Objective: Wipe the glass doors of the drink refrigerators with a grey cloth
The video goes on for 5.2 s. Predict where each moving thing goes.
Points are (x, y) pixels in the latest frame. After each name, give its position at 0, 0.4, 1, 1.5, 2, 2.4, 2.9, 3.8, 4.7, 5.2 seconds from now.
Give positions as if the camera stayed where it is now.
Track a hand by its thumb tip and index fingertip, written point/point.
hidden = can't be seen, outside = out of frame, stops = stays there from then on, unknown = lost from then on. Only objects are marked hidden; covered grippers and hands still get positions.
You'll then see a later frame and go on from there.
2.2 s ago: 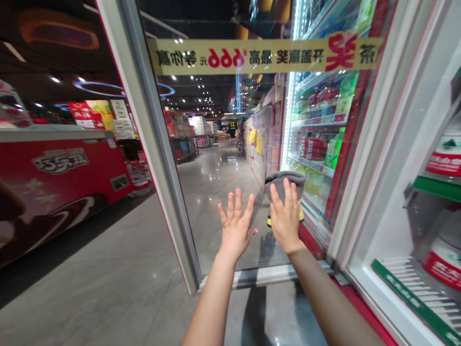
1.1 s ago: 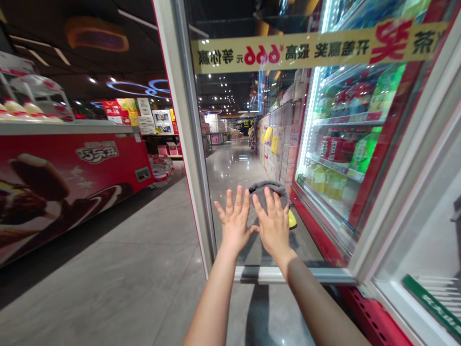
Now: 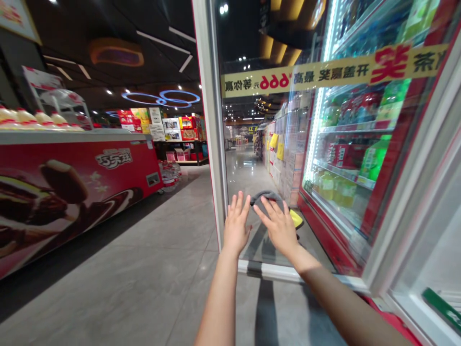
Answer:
grey and yellow cloth: (274, 207) (255, 201) (249, 195) (245, 200) (235, 193) (232, 168) (236, 191) (254, 223) (285, 233) (303, 233)
left hand: (247, 224)/(250, 197) (237, 224)/(223, 204) (232, 228)/(221, 207) (234, 231)/(224, 207) (234, 233)/(224, 207) (230, 233)/(221, 208) (224, 237)/(217, 211) (227, 235)/(226, 208) (256, 235)/(258, 205) (270, 240)/(269, 206)
right hand: (270, 219)/(253, 206) (249, 213)/(236, 203) (240, 207)/(227, 201) (240, 215)/(228, 211) (226, 206)/(216, 200) (222, 180)/(210, 172) (228, 207)/(215, 201) (246, 234)/(237, 234) (285, 242)/(268, 224) (302, 245)/(287, 225)

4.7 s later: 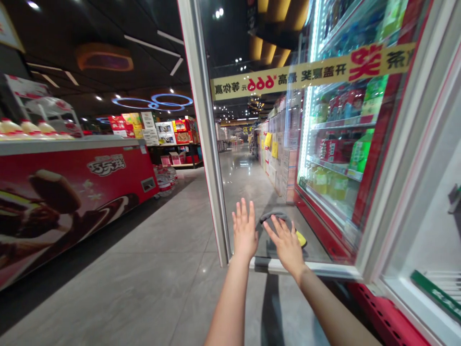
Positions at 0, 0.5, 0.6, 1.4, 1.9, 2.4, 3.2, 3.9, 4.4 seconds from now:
grey and yellow cloth: (280, 228) (298, 227) (295, 217) (336, 228) (358, 227) (370, 234) (381, 208) (326, 245) (302, 234)
red-framed glass fridge door: (291, 125) (295, 121) (293, 120) (289, 119) (284, 116) (286, 115) (292, 111) (289, 115) (285, 117)
left hand: (252, 232)/(252, 203) (267, 236)/(263, 203) (265, 235)/(263, 203) (265, 234)/(263, 203) (264, 228)/(275, 206) (264, 229)/(274, 207) (268, 228)/(276, 204) (268, 229)/(275, 205) (267, 230)/(269, 207)
right hand: (280, 237)/(263, 220) (297, 238)/(282, 220) (298, 233)/(280, 216) (327, 234)/(333, 216) (347, 234)/(349, 214) (363, 246)/(358, 222) (370, 224)/(366, 198) (323, 256)/(305, 247) (301, 246)/(283, 236)

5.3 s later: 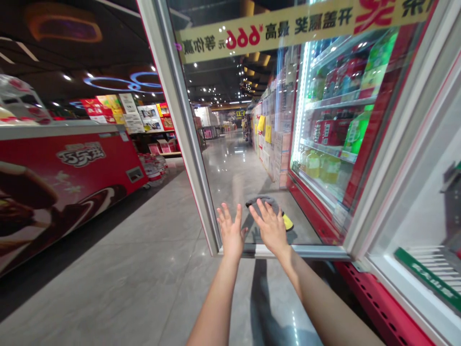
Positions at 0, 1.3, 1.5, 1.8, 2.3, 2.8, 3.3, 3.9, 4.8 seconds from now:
grey and yellow cloth: (268, 210) (238, 200) (208, 187) (208, 168) (210, 178) (226, 228) (230, 212) (240, 238) (271, 238)
red-framed glass fridge door: (277, 91) (269, 92) (269, 92) (270, 95) (272, 96) (270, 99) (270, 101) (267, 91) (272, 88)
left hand: (243, 229)/(240, 205) (213, 234)/(205, 210) (213, 235)/(205, 210) (214, 234)/(207, 208) (210, 236)/(203, 212) (203, 246)/(197, 224) (209, 241)/(204, 219) (216, 235)/(215, 212) (224, 245)/(231, 216)
right hand: (262, 222)/(249, 209) (239, 212)/(222, 202) (206, 204)/(191, 198) (203, 188)/(187, 184) (205, 192)/(190, 188) (223, 241)/(212, 242) (227, 223)/(212, 214) (230, 247)/(219, 243) (267, 250)/(253, 243)

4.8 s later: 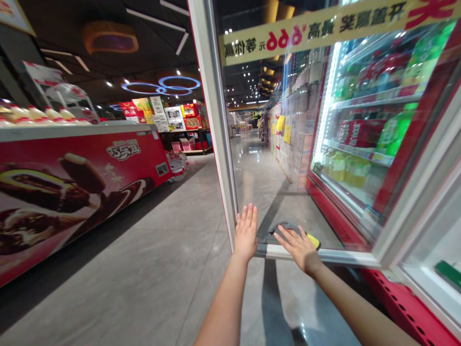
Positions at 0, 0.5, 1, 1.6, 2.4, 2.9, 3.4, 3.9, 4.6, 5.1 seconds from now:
grey and yellow cloth: (292, 234) (300, 233) (306, 233) (323, 225) (358, 235) (356, 236) (351, 241) (346, 243) (314, 241) (294, 221)
left hand: (247, 235)/(255, 208) (253, 229)/(256, 204) (270, 233)/(276, 209) (271, 229)/(275, 209) (274, 231)/(289, 212) (277, 229)/(289, 212) (275, 227)/(288, 209) (276, 230)/(288, 208) (275, 230)/(290, 208) (251, 233)/(262, 211)
right hand: (288, 245)/(274, 236) (296, 243)/(281, 233) (303, 242)/(287, 234) (321, 237)/(305, 224) (353, 230)/(375, 218) (352, 231)/(376, 223) (352, 234)/(377, 233) (354, 239)/(377, 241) (321, 233)/(350, 236) (288, 231)/(278, 213)

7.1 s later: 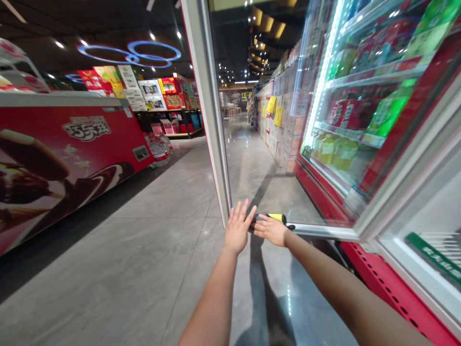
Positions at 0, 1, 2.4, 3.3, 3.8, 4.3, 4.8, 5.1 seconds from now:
grey and yellow cloth: (268, 222) (375, 229) (237, 214) outside hidden hidden hidden hidden
red-framed glass fridge door: (295, 62) (294, 64) (294, 59) (320, 1) hidden hidden hidden hidden
left hand: (242, 225)/(255, 207) (247, 221)/(255, 205) (209, 222)/(213, 200) (209, 93)/(181, 38) unknown
right hand: (261, 236)/(250, 233) (356, 236)/(345, 229) (230, 225)/(226, 224) (186, 36)/(164, 23) unknown

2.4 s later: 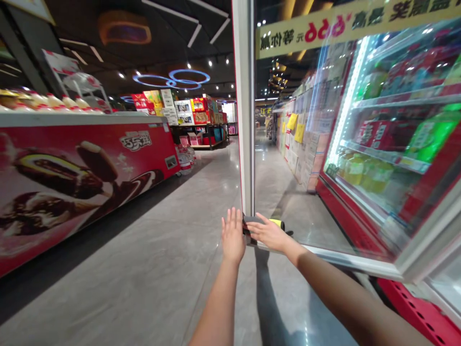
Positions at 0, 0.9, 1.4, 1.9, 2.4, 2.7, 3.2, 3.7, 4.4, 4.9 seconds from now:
grey and yellow cloth: (261, 227) (246, 53) outside hidden hidden hidden hidden hidden hidden hidden
red-framed glass fridge door: (328, 86) (359, 47) outside hidden hidden hidden hidden hidden hidden hidden
left hand: (235, 231)/(240, 210) (250, 118)/(237, 80) outside unknown
right hand: (254, 237)/(250, 236) (240, 78)/(225, 71) outside unknown

